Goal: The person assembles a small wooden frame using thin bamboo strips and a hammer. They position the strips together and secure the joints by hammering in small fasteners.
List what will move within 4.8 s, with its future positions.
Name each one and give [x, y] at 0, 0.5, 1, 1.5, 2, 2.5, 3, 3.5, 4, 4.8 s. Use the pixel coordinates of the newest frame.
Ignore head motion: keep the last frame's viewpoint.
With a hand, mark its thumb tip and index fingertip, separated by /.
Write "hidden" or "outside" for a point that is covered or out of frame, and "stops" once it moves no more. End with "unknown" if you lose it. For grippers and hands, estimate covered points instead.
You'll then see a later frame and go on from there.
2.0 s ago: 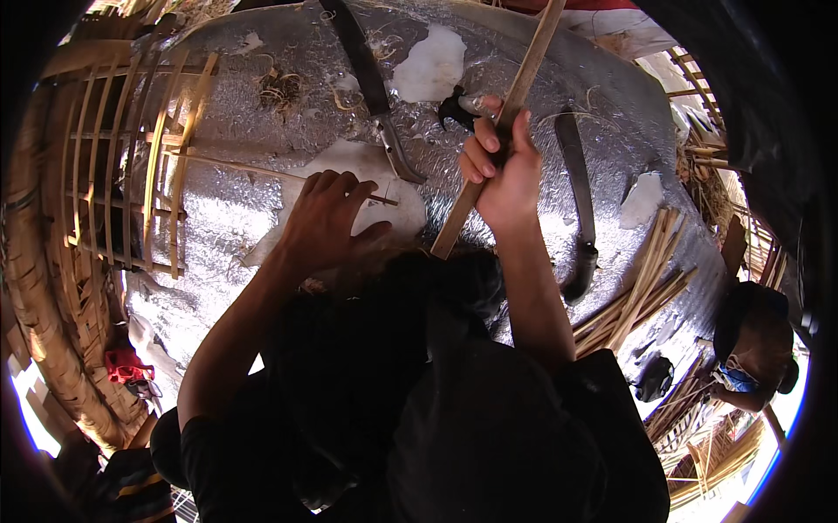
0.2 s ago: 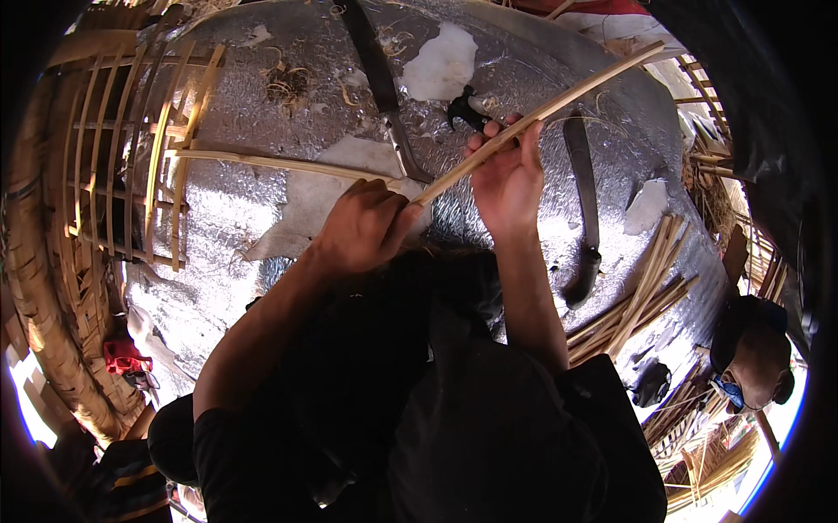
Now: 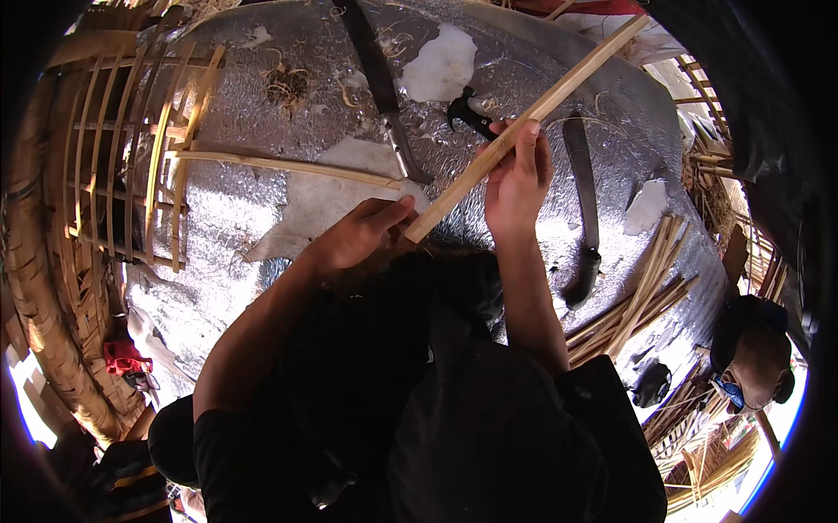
wide pale bamboo strip: [530, 119] [525, 125] [638, 201] [634, 296] [624, 301] hidden hidden hidden hidden hidden
thin bamboo strip with a nail at one end: [288, 165] [288, 165] [288, 165] [282, 165] [278, 164] [273, 166] [273, 172] [272, 173] [273, 173] [288, 191]
narrow bamboo strip: hidden hidden hidden hidden hidden [691, 273] [643, 269] [636, 242] stops
wide flat bamboo strip: hidden hidden hidden hidden hidden hidden hidden hidden [643, 308] [424, 94]
left hand: [415, 203]/[417, 234] [423, 229]/[417, 229] [415, 203]/[414, 183] [374, 176]/[370, 163] [366, 182]/[363, 166] [354, 187]/[350, 167] [361, 193]/[353, 182] [361, 195]/[353, 182] [360, 193]/[351, 184] [389, 218]/[370, 215]
right hand: [538, 125]/[513, 121] [530, 129]/[507, 133] [633, 217]/[619, 213] [600, 321]/[602, 324] [624, 320]/[625, 322] [646, 284]/[651, 274] [608, 279]/[603, 276] [624, 302]/[621, 302] [656, 303]/[653, 295] [426, 79]/[425, 72]

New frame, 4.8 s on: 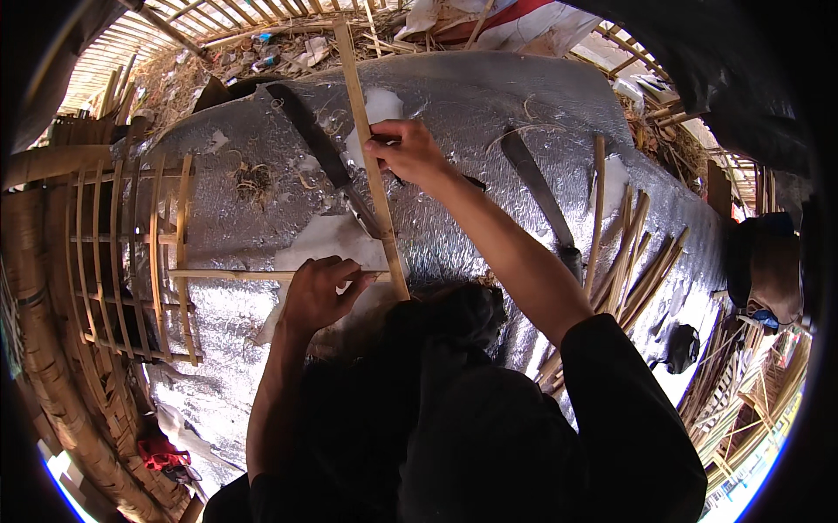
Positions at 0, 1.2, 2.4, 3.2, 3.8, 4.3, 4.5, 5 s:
thin bamboo strip with a nail at one end: [278, 276] [271, 288] [259, 269] [255, 300] [266, 288] [278, 273] [288, 283] [277, 308]
wide flat bamboo strip: [371, 160] [353, 182] [349, 149] [342, 129] [352, 124] [351, 159] [371, 177] [372, 176]
left hand: [370, 279]/[353, 280] [364, 276]/[347, 281] [348, 244]/[339, 241] [328, 239]/[324, 236] [293, 204]/[313, 223] [298, 200]/[312, 207] [331, 211]/[332, 212] [325, 239]/[318, 240]
right hand: [368, 145]/[366, 139] [335, 158]/[340, 147] [332, 123]/[341, 114] [332, 161]/[339, 168] [364, 176]/[375, 162] [415, 237]/[419, 224] [402, 226]/[408, 217] [443, 197]/[449, 183]

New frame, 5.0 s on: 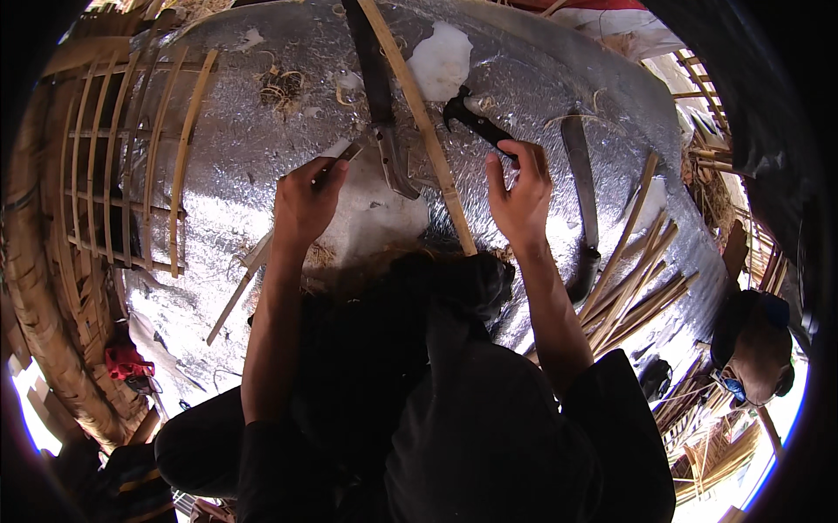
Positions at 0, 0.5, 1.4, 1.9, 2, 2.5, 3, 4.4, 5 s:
thin bamboo strip with a nail at one end: [278, 233] [286, 196] [303, 184] [305, 184] [304, 186] [287, 213] [318, 256] [299, 256] [307, 254]
small black claw hammer: [486, 129] [486, 129] [486, 129] [486, 129] [486, 129] [490, 176] [460, 183] [481, 164] [488, 143]
left hand: [347, 166]/[339, 166] [366, 116]/[361, 119] [378, 118]/[377, 119] [378, 115]/[375, 122] [376, 117]/[373, 121] [376, 148]/[381, 118] [389, 185]/[392, 139] [372, 187]/[381, 135] [379, 182]/[388, 132]
right hand: [489, 157]/[499, 144] [401, 114]/[407, 110] [384, 104]/[398, 118] [393, 98]/[407, 109] [427, 102]/[441, 97] [475, 150]/[471, 154] [469, 155]/[448, 166] [444, 130]/[457, 159] [449, 120]/[466, 147]

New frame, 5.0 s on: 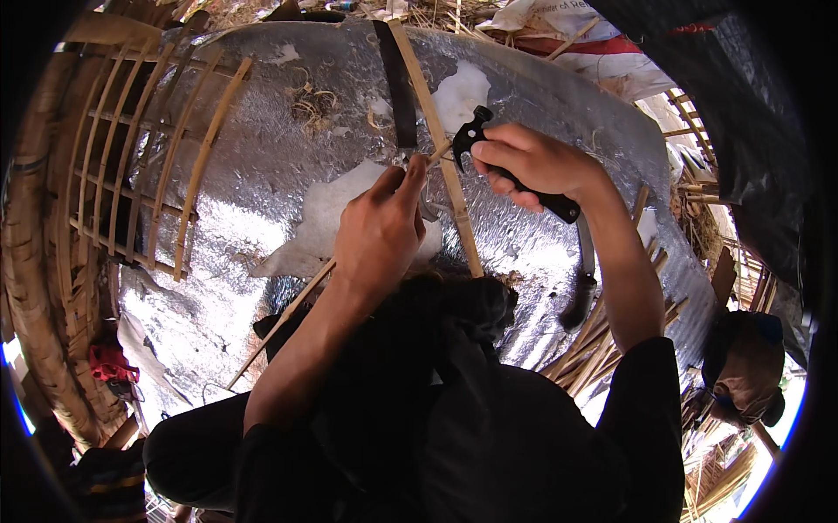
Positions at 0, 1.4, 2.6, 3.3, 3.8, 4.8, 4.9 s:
thin bamboo strip with a nail at one end: [333, 261] [330, 243] [334, 263] [289, 241] [280, 237] [284, 235] [287, 223]
wide flat bamboo strip: [440, 144] [440, 144] [440, 144] [440, 144] [440, 144] [443, 134] [483, 99]
small black claw hammer: [507, 170] [486, 216] [497, 223] [516, 203] [501, 235] stops
left hand: [406, 201]/[420, 155] [422, 210]/[448, 165] [419, 212]/[458, 161] [369, 174]/[362, 174] [365, 176]/[358, 177] [359, 184]/[354, 182] [346, 177]/[344, 182]
right hand: [475, 148]/[486, 174] [484, 202]/[470, 212] [477, 198]/[470, 219] [502, 184]/[531, 166] [475, 188]/[483, 169] [438, 165]/[440, 146] [477, 123]/[484, 117]

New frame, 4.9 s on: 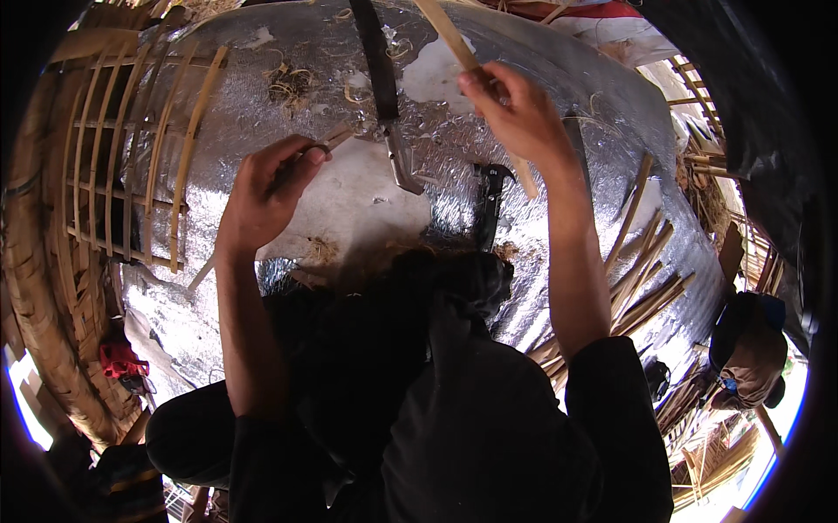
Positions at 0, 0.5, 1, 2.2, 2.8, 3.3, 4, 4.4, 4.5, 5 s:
thin bamboo strip with a nail at one end: [264, 207] [273, 208] [285, 205] [293, 207] [290, 202] [293, 199] [295, 211] [292, 202] stops
wide flat bamboo strip: [467, 63] [394, 66] [380, 70] [382, 78] [387, 72] [384, 66] [382, 69] stops
left hand: [321, 154]/[321, 160] [370, 172]/[364, 169] [387, 168]/[382, 162] [389, 168]/[384, 167] [395, 168]/[388, 163] [392, 162]/[388, 155] [389, 168]/[387, 158] [395, 165]/[393, 159] stops
right hand: [461, 88]/[470, 82] [390, 69]/[390, 67] [374, 62]/[380, 60] [373, 110]/[397, 116] [379, 106]/[395, 112] [378, 97]/[390, 95] stops

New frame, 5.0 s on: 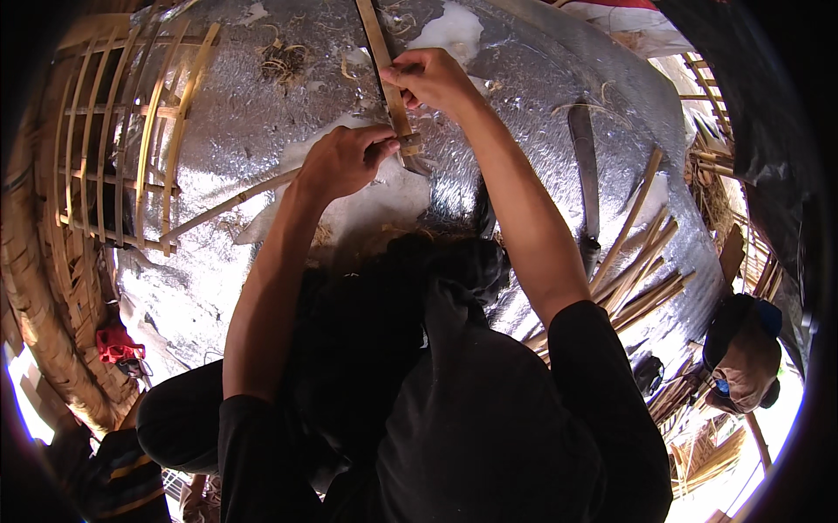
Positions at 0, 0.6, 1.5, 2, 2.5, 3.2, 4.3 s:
small black claw hammer: [482, 207] [482, 207] [492, 190] [464, 168] [457, 180] [450, 173] [445, 137]
right hand: [379, 74]/[389, 75] [379, 75]/[390, 74] [476, 205]/[510, 189] [457, 187]/[475, 177] [443, 195]/[463, 182] [451, 186]/[464, 184] [428, 156]/[439, 143]

